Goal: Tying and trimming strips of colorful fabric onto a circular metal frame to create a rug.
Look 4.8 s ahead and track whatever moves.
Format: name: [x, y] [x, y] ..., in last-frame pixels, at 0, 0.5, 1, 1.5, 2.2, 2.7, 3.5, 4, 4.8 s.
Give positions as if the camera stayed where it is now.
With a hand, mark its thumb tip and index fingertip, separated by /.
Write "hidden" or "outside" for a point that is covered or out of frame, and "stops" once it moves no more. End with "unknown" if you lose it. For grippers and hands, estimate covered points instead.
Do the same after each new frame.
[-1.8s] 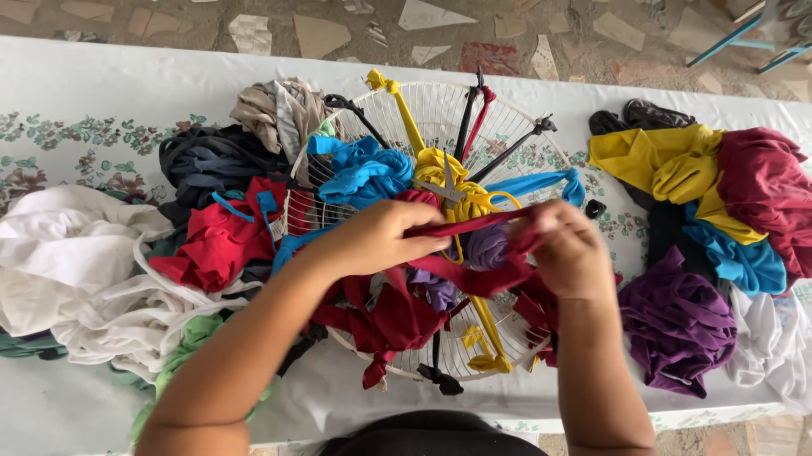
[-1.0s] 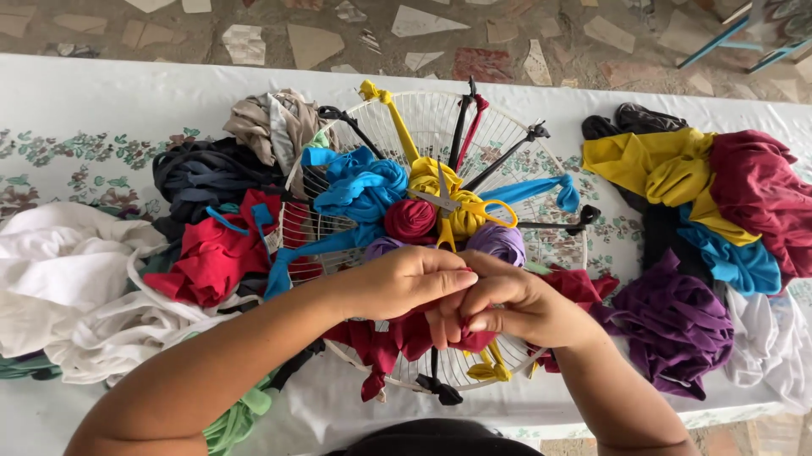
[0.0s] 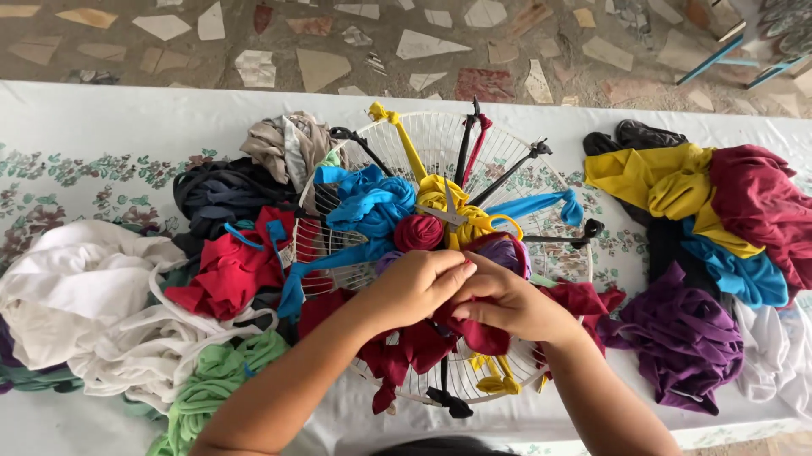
dark red fabric strip: [438, 338] [472, 307] [467, 296] [481, 302] [458, 309] [489, 303] [481, 314] [465, 313] [478, 311]
left hand: [470, 272]/[459, 278] [370, 265]/[364, 274] [478, 264]/[472, 261] [425, 243]/[422, 245] [477, 230]/[467, 234] [366, 234]/[364, 248] [420, 248]/[432, 253] [433, 231]/[432, 231] [367, 196]/[368, 221]
right hand: [458, 322]/[453, 317] [655, 214]/[639, 218] [487, 259]/[483, 263] [640, 189]/[627, 198] [494, 257]/[486, 259] [730, 226]/[704, 235] [616, 173]/[604, 188] [500, 214]/[496, 205] [640, 210]/[629, 219]

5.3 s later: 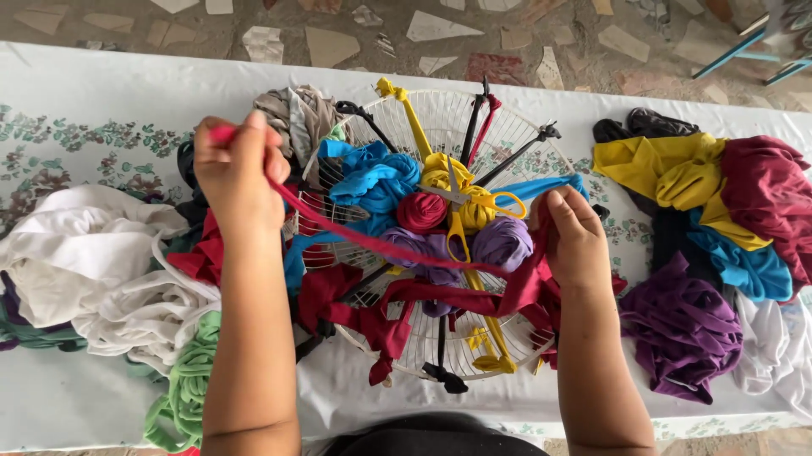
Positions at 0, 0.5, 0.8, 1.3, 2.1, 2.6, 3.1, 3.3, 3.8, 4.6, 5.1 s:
dark red fabric strip: [444, 294] [489, 271] [492, 276] [483, 284] [470, 288] [469, 287] [469, 294] [467, 294] [471, 294] [459, 285] [476, 287]
left hand: [254, 119]/[239, 136] [491, 239]/[486, 226] [488, 259]/[489, 247] [478, 252]/[477, 241] [465, 256]/[462, 248] [462, 255]/[460, 246] [464, 268]/[459, 257] [460, 263]/[456, 254] [458, 268]/[462, 257] [380, 237]/[382, 230] [459, 271]/[462, 257]
right hand: [555, 196]/[543, 209] [511, 205]/[503, 213] [504, 226]/[499, 231] [502, 241]/[496, 239] [483, 249]/[480, 245] [480, 253]/[477, 249] [473, 263]/[468, 259] [470, 266]/[475, 259] [476, 269]/[475, 253] [675, 222]/[659, 209] [494, 278]/[483, 262]

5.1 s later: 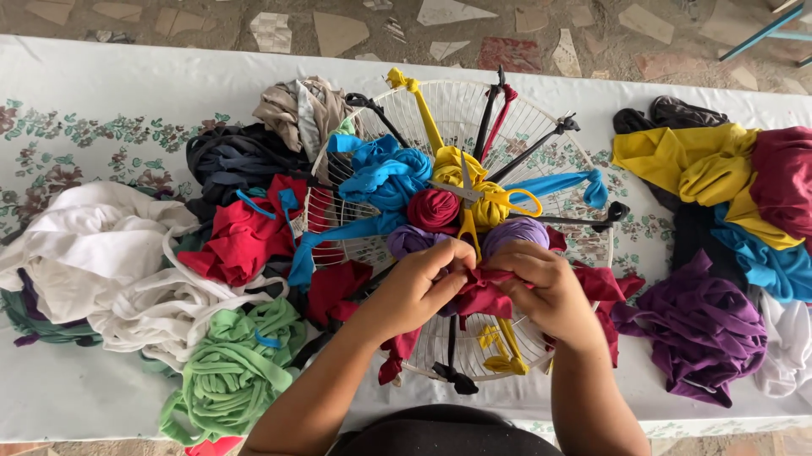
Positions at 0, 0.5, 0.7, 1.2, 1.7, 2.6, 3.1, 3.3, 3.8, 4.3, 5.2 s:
dark red fabric strip: [482, 294] [509, 295] [516, 289] [490, 259] [497, 269] [430, 267] [411, 281] [441, 285] [388, 289] [448, 250] [476, 249]
left hand: [465, 277]/[468, 264] [388, 252]/[391, 229] [297, 192]/[287, 181] [402, 266]/[423, 242] [457, 236]/[456, 261] [277, 204]/[290, 212] [387, 223]/[386, 230] [440, 247]/[429, 256] [250, 202]/[267, 201] [426, 240]/[419, 250] [442, 258]/[437, 276]
right hand: [502, 284]/[490, 267] [713, 208]/[695, 207] [782, 196]/[758, 199] [583, 221]/[567, 209] [554, 247]/[545, 246] [705, 195]/[709, 204] [484, 298]/[478, 246] [442, 291]/[443, 253] [745, 203]/[732, 196] [456, 268]/[461, 255] [461, 296]/[472, 291]

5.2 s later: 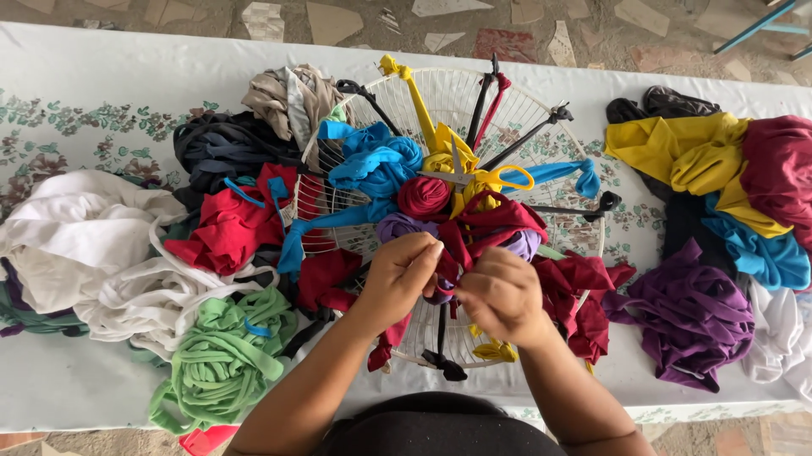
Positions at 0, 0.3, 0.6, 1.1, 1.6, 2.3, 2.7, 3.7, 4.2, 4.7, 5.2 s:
dark red fabric strip: [472, 241] [471, 243] [471, 243] [472, 248] [479, 245] [488, 240] [489, 239] [472, 275] [435, 256] [454, 286] [460, 272]
left hand: [438, 250]/[433, 268] [462, 271]/[454, 271] [463, 264]/[458, 268] [447, 275]/[441, 261] [458, 271]/[457, 259] [481, 295]/[474, 280] [480, 273]/[481, 254] [166, 193]/[183, 195] [400, 220]/[415, 216] [446, 247]/[440, 252] [410, 236]/[435, 235]
right hand: [456, 288]/[468, 283] [468, 288]/[477, 282] [450, 306]/[457, 296] [517, 262]/[517, 265] [487, 262]/[495, 229] [491, 279]/[492, 277] [492, 265]/[467, 244] [606, 244]/[611, 238] [426, 307]/[431, 236] [452, 285]/[452, 268] [478, 271]/[487, 256]

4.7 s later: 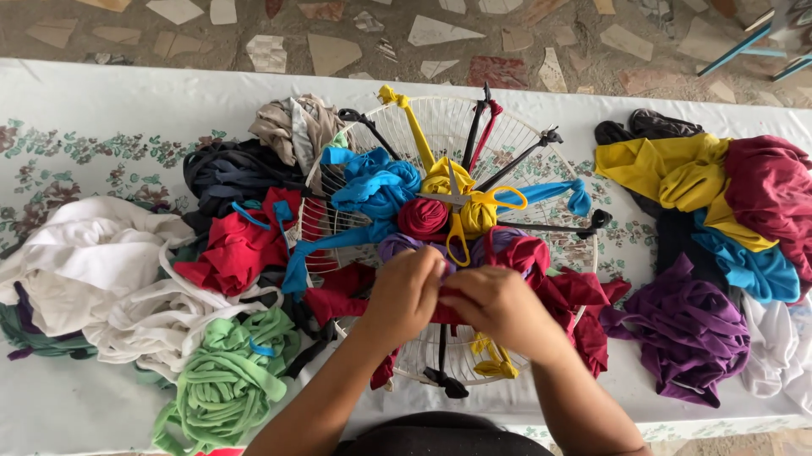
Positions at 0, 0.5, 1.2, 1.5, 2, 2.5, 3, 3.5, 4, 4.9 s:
dark red fabric strip: [450, 301] [455, 289] [464, 303] [430, 267] [442, 294] [379, 251] [438, 282] [416, 267] [431, 288] [406, 265]
left hand: [442, 264]/[436, 269] [407, 254]/[431, 253] [474, 308]/[450, 297] [386, 246]/[423, 219] [447, 299]/[427, 254] [325, 226]/[366, 212] [445, 303]/[429, 258] [396, 257]/[421, 219] [447, 306]/[425, 245] [435, 277]/[411, 231]
right hand: [448, 301]/[448, 285] [473, 287]/[482, 272] [478, 300]/[474, 285] [506, 254]/[507, 242] [459, 303]/[447, 277] [458, 262]/[447, 247] [458, 289]/[457, 276] [459, 257]/[459, 250] [455, 291]/[456, 275] [427, 318]/[441, 308]

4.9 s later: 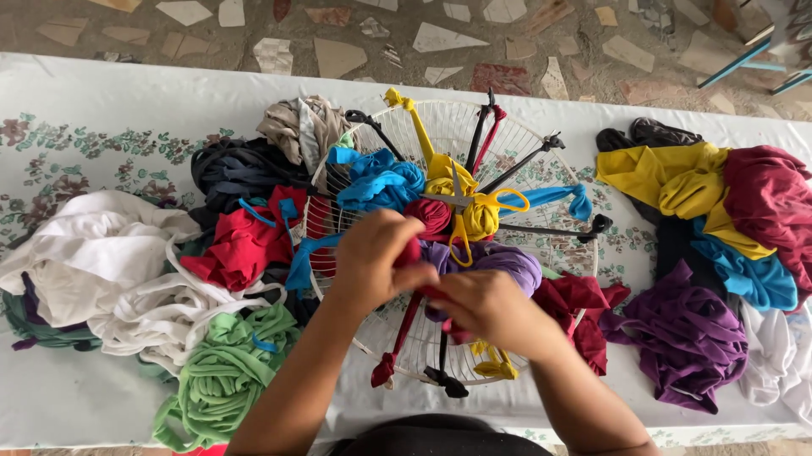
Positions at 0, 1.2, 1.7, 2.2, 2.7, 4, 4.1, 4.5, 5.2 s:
dark red fabric strip: [412, 260] [483, 287] [495, 298] [500, 310] [439, 260] [448, 265] [455, 271] [453, 272] [445, 271]
left hand: [441, 271]/[419, 225] [464, 314]/[473, 268] [483, 289]/[477, 294] [485, 317]/[493, 292] [444, 259]/[442, 234] [463, 270]/[456, 240] [470, 276]/[466, 246] [477, 300]/[458, 251] [454, 256]/[470, 242]
right hand: [432, 313]/[446, 303] [514, 220]/[514, 217] [510, 258]/[507, 243] [544, 291]/[547, 283] [523, 266]/[534, 228] [466, 299]/[464, 244] [459, 308]/[456, 264] [466, 311]/[464, 290] [466, 264]/[465, 251]

